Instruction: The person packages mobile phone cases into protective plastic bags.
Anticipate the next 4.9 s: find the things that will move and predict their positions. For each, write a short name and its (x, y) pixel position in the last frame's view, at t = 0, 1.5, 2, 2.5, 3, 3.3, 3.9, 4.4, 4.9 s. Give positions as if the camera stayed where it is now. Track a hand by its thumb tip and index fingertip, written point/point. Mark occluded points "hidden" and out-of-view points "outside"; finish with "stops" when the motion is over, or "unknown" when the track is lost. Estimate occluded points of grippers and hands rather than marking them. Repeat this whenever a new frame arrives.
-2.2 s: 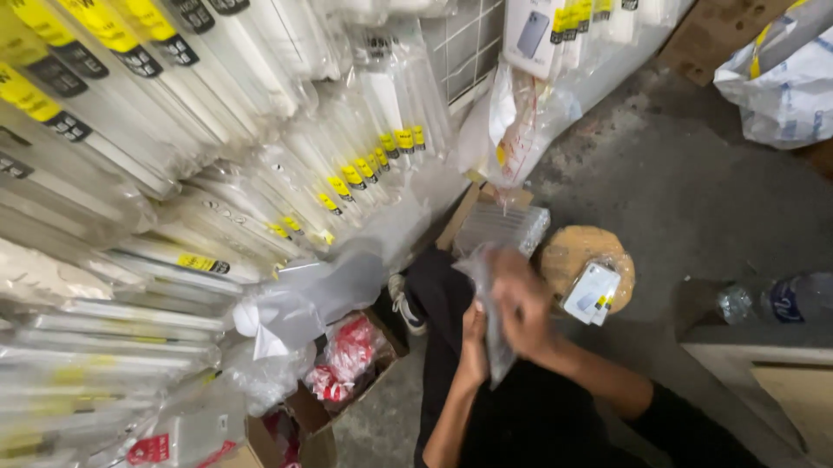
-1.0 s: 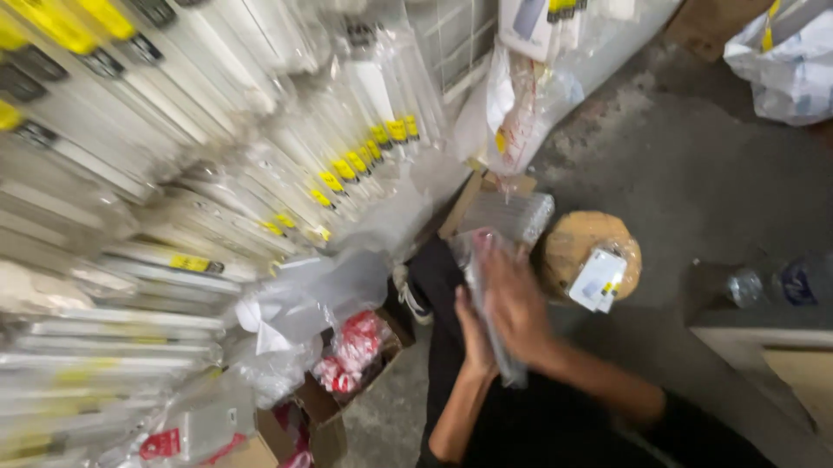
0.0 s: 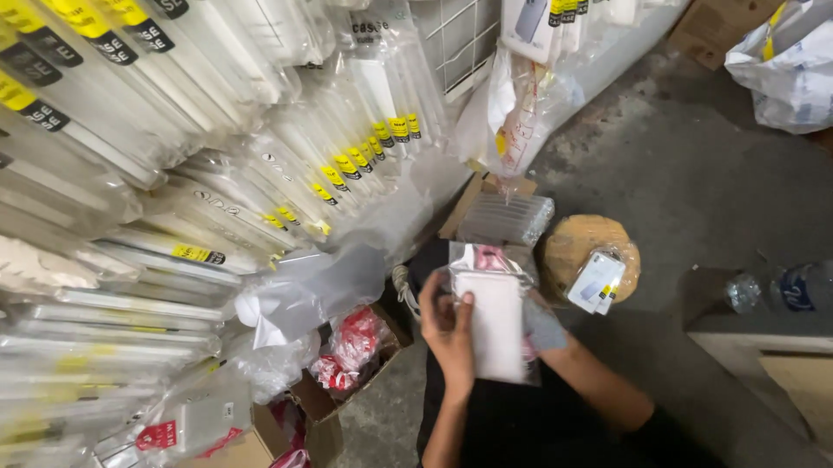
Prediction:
grey wiping cloth: (544, 325) (386, 441) (318, 427) (337, 413) (409, 387) (485, 351) (606, 345) (576, 348) (607, 349)
bagged phone case with red tag: (492, 319) outside outside outside outside stops
bagged phone case with yellow label: (594, 279) (594, 279) (594, 279) (594, 279) (594, 279) (594, 279) (594, 279) (594, 279) (559, 275)
left hand: (467, 296)/(447, 279) outside outside (261, 464)/(252, 461) (393, 412)/(386, 412) (391, 355)/(393, 345) (600, 312)/(605, 315) (576, 329)/(577, 326) (553, 262)/(576, 265)
right hand: (501, 288)/(491, 272) (343, 459)/(335, 445) (261, 444)/(252, 428) (289, 425)/(283, 410) (393, 369)/(391, 367) (485, 334)/(468, 321) (621, 329)/(615, 329) (605, 334)/(596, 332) (617, 309)/(602, 307)

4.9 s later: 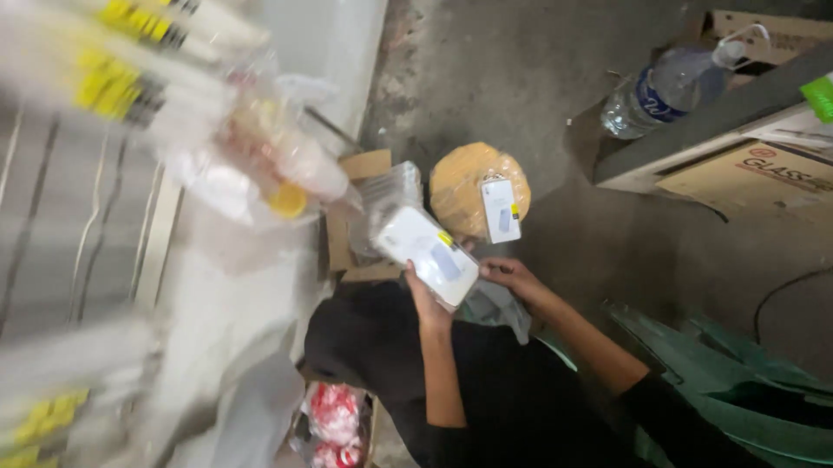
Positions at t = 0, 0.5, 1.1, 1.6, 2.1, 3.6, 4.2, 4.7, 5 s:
grey wiping cloth: (497, 307) (479, 284) (381, 444) (294, 429) (302, 413) outside outside outside outside
bagged phone case with yellow label: (427, 255) (382, 340) (375, 334) (397, 349) (408, 348) (346, 395) (368, 404) (374, 455) (384, 429)
left hand: (405, 263)/(431, 242) (341, 379)/(369, 325) (356, 391)/(379, 355) (384, 390)/(388, 349) (391, 396)/(400, 354) outside/(334, 419) outside/(361, 414) outside outside/(377, 458)
right hand: (484, 266)/(474, 268) (456, 299)/(448, 262) (398, 446)/(363, 457) outside (344, 463)/(317, 450) outside outside outside/(324, 458) outside/(342, 445)

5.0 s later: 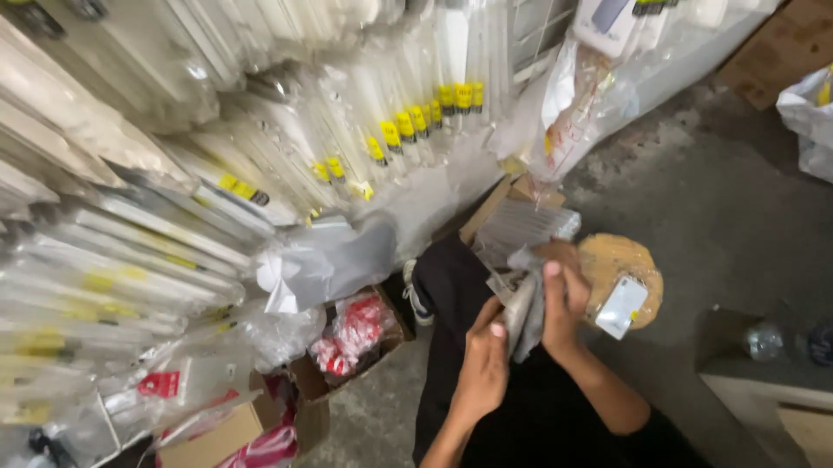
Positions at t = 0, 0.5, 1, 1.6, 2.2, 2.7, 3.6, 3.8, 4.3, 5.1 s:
grey wiping cloth: (528, 299) (508, 294) (575, 283) (649, 289) (587, 279) (540, 283) (519, 306) (537, 283) (534, 284) (546, 248)
bagged phone case with yellow label: (514, 309) (508, 311) (562, 296) (619, 297) (554, 312) (533, 278) (505, 275) (524, 281) (524, 287) (535, 308)
left hand: (492, 317)/(516, 312) (504, 295)/(515, 294) (544, 301)/(549, 312) (621, 306)/(627, 323) (550, 290)/(572, 302) (518, 272)/(541, 267) (483, 267)/(517, 260) (514, 282)/(529, 271) (523, 287)/(533, 276) (523, 288)/(538, 270)
right hand: (545, 276)/(528, 271) (526, 271)/(521, 270) (593, 258)/(578, 265) (653, 310)/(661, 289) (583, 287)/(586, 263) (542, 288)/(541, 263) (522, 304)/(524, 273) (539, 265)/(537, 249) (547, 262)/(544, 243) (536, 292)/(527, 273)

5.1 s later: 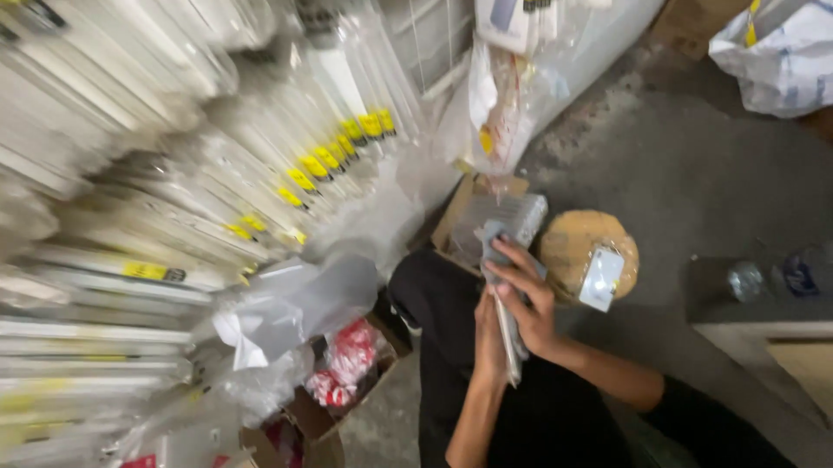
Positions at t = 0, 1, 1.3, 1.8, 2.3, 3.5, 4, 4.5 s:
grey wiping cloth: (497, 254) (477, 296) (511, 259) (514, 238) (490, 270) (482, 235) (472, 217) (456, 254)
bagged phone case with yellow label: (504, 312) (469, 300) (515, 323) (519, 303) (487, 303) (481, 309) (476, 303) (472, 303)
left hand: (486, 295)/(501, 272) (461, 301)/(482, 283) (496, 307)/(514, 288) (499, 285)/(525, 268) (466, 287)/(497, 274) (467, 281)/(483, 265) (454, 283)/(477, 263) (451, 287)/(476, 267)
right hand: (496, 300)/(484, 283) (481, 322)/(470, 291) (518, 285)/(508, 253) (524, 258)/(521, 222) (484, 302)/(486, 260) (488, 270)/(482, 244) (472, 260)/(464, 238) (460, 286)/(457, 270)

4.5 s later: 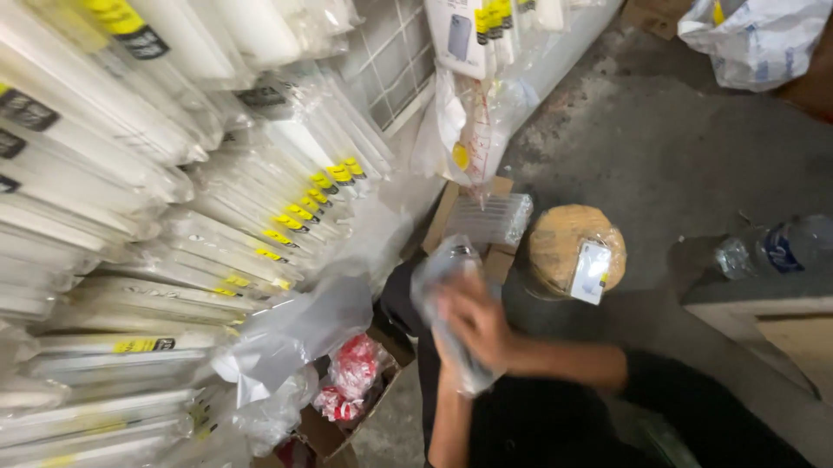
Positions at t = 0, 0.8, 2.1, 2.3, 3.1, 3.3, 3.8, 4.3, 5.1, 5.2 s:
grey wiping cloth: (440, 279) (414, 244) (446, 314) (457, 346) (437, 279) (429, 322) (498, 336) (471, 318) (460, 334) (458, 267)
bagged phone case with yellow label: (462, 319) (440, 313) (424, 305) (435, 315) (451, 339) (442, 342) (455, 341) (469, 283) (456, 289) (472, 316)
left hand: (441, 305)/(464, 283) (400, 298)/(426, 273) (398, 299)/(430, 277) (399, 307)/(430, 288) (406, 299)/(411, 269) (407, 296)/(412, 266) (429, 307)/(415, 255) (451, 298)/(470, 279) (439, 299)/(458, 279) (442, 303)/(454, 284)
right hand: (446, 309)/(441, 296) (406, 284)/(401, 269) (440, 307)/(439, 279) (439, 330)/(427, 302) (439, 303)/(433, 293) (433, 318)/(425, 306) (484, 292)/(475, 292) (465, 308)/(462, 284) (459, 316)/(453, 272) (460, 296)/(451, 256)

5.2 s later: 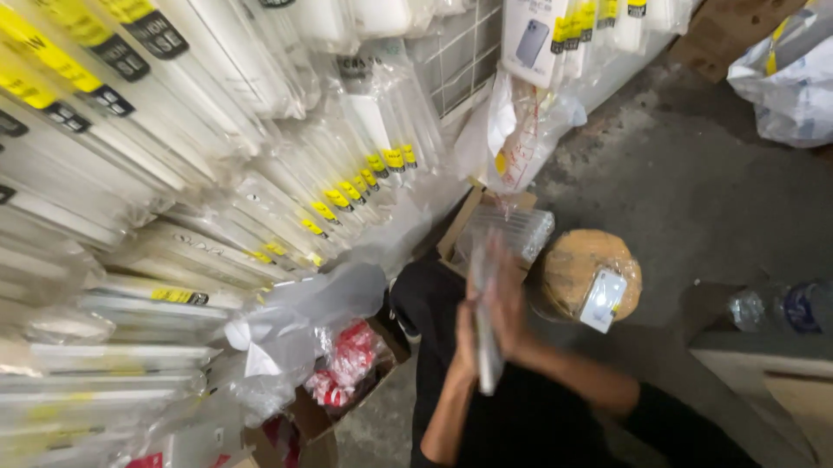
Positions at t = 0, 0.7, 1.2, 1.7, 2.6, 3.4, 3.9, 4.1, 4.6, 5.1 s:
grey wiping cloth: (487, 273) (476, 305) (490, 268) (485, 351) (503, 246) (498, 254) (504, 259) (520, 241) (511, 289) (500, 275)
bagged phone case with yellow label: (487, 325) (466, 302) (484, 314) (478, 306) (513, 304) (537, 302) (523, 313) (491, 312) (509, 330) (502, 328)
left hand: (459, 306)/(472, 289) (448, 277)/(468, 259) (449, 281)/(474, 265) (460, 289)/(488, 275) (498, 286)/(492, 245) (542, 322)/(550, 281) (546, 322)/(535, 272) (466, 294)/(478, 258) (479, 288)/(502, 271) (466, 287)/(489, 268)
right hand: (485, 302)/(481, 261) (472, 302)/(479, 259) (477, 289)/(482, 247) (491, 324)/(498, 281) (500, 291)/(498, 257) (527, 322)/(531, 271) (520, 298)/(525, 248) (551, 235)/(521, 230) (507, 315)/(505, 272) (494, 282)/(494, 248)

